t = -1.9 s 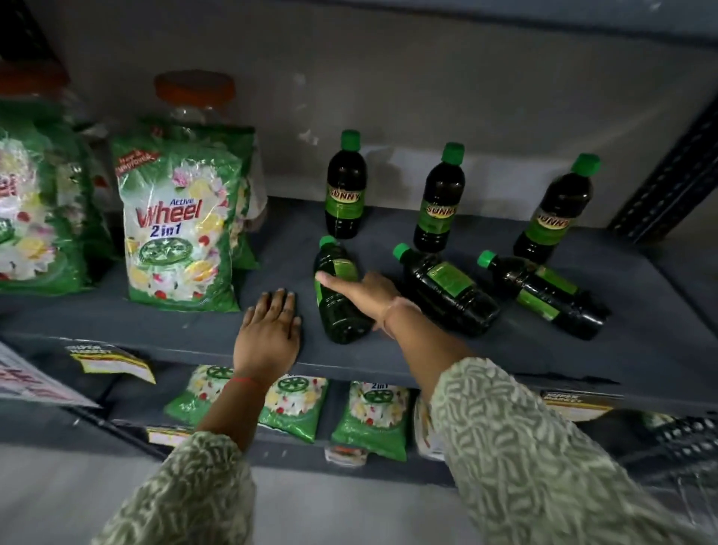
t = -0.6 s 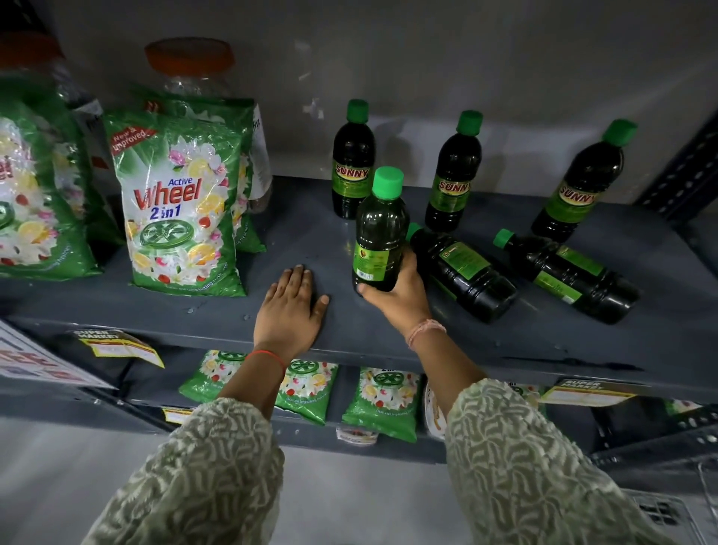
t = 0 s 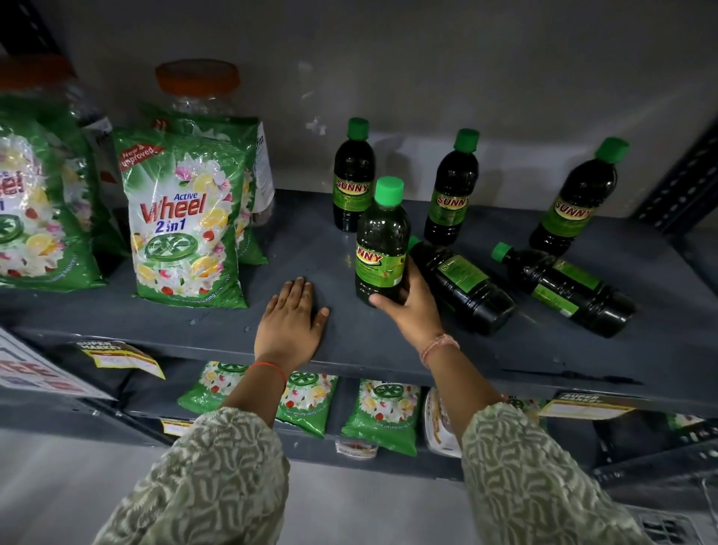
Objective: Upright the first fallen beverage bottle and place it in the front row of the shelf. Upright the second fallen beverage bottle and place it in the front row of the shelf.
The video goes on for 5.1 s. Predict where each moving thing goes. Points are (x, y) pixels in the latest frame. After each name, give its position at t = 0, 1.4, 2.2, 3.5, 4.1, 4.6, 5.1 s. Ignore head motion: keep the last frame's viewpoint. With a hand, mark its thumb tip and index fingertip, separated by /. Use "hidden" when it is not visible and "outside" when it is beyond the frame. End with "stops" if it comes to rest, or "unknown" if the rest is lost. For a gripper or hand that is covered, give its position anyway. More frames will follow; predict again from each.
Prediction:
dark Sunny bottle with green cap: (383, 244) (382, 294) (380, 299) stops
dark Sunny bottle with green cap: (462, 285) (462, 285) (445, 266) (466, 252) (464, 254) (472, 286) (478, 304)
left hand: (323, 305)/(306, 278) (324, 309)/(317, 282) (334, 307)/(326, 280) (331, 309)/(326, 278) (332, 308)/(326, 277) (332, 310)/(326, 281) (332, 316)/(328, 288)
right hand: (361, 296)/(392, 258) (375, 358)/(391, 317) (425, 280)/(461, 265) (431, 303)/(477, 267) (436, 311)/(471, 274) (445, 347)/(464, 319) (450, 368)/(467, 335)

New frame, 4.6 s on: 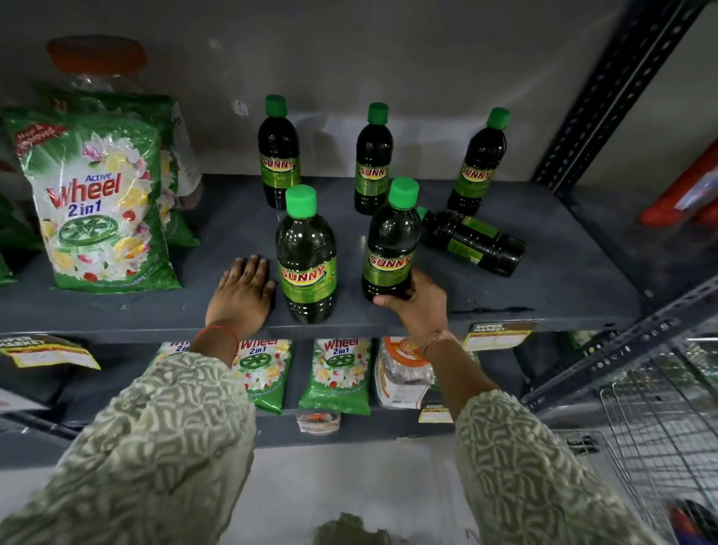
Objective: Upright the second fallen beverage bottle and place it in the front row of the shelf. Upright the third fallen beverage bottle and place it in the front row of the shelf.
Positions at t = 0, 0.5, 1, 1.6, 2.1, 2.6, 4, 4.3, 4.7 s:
dark Sunny bottle with green cap: (392, 243) (397, 257) stops
dark Sunny bottle with green cap: (473, 240) (473, 240) (473, 240) (458, 222) (471, 215) (466, 213) (461, 212) (459, 213) (461, 223)
right hand: (374, 300)/(389, 274) (379, 317)/(393, 287) (444, 262)/(471, 232) (448, 243)/(475, 222) (432, 238)/(475, 218) (439, 257)/(470, 230) (425, 261)/(473, 233) (430, 261)/(455, 246) (437, 273)/(458, 249)

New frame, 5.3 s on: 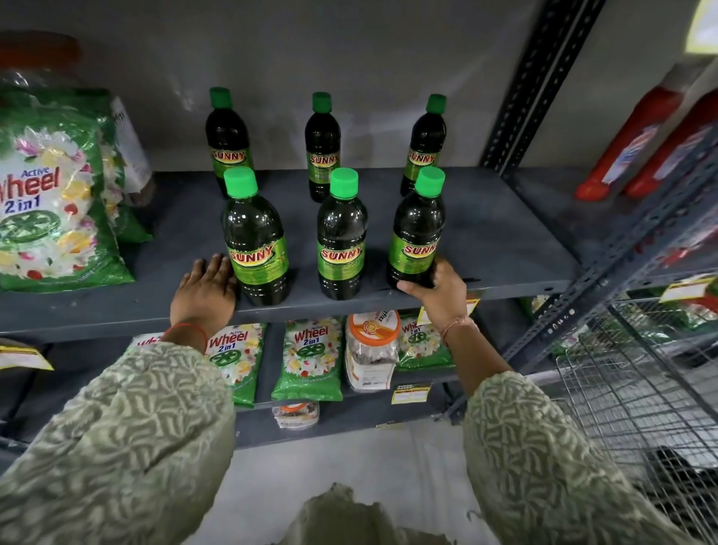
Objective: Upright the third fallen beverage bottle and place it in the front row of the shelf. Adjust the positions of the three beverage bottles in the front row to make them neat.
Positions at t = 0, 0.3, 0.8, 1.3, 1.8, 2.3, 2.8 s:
dark Sunny bottle with green cap: (254, 240) (254, 240) (254, 240) (254, 240) (254, 240) (254, 242) (210, 244)
dark Sunny bottle with green cap: (416, 231) (415, 233) (414, 235) (474, 234) stops
left hand: (232, 281)/(226, 256) (213, 293)/(210, 301) (357, 299)/(324, 267) (364, 296)/(334, 268) (350, 298)/(317, 276) (289, 297)/(253, 273) (251, 296)/(214, 276)
right hand: (397, 284)/(416, 264) (391, 291)/(430, 244) (394, 286)/(422, 254) (448, 286)/(469, 260) (452, 290)/(503, 267) (343, 294)/(367, 259) (332, 295)/(356, 269)

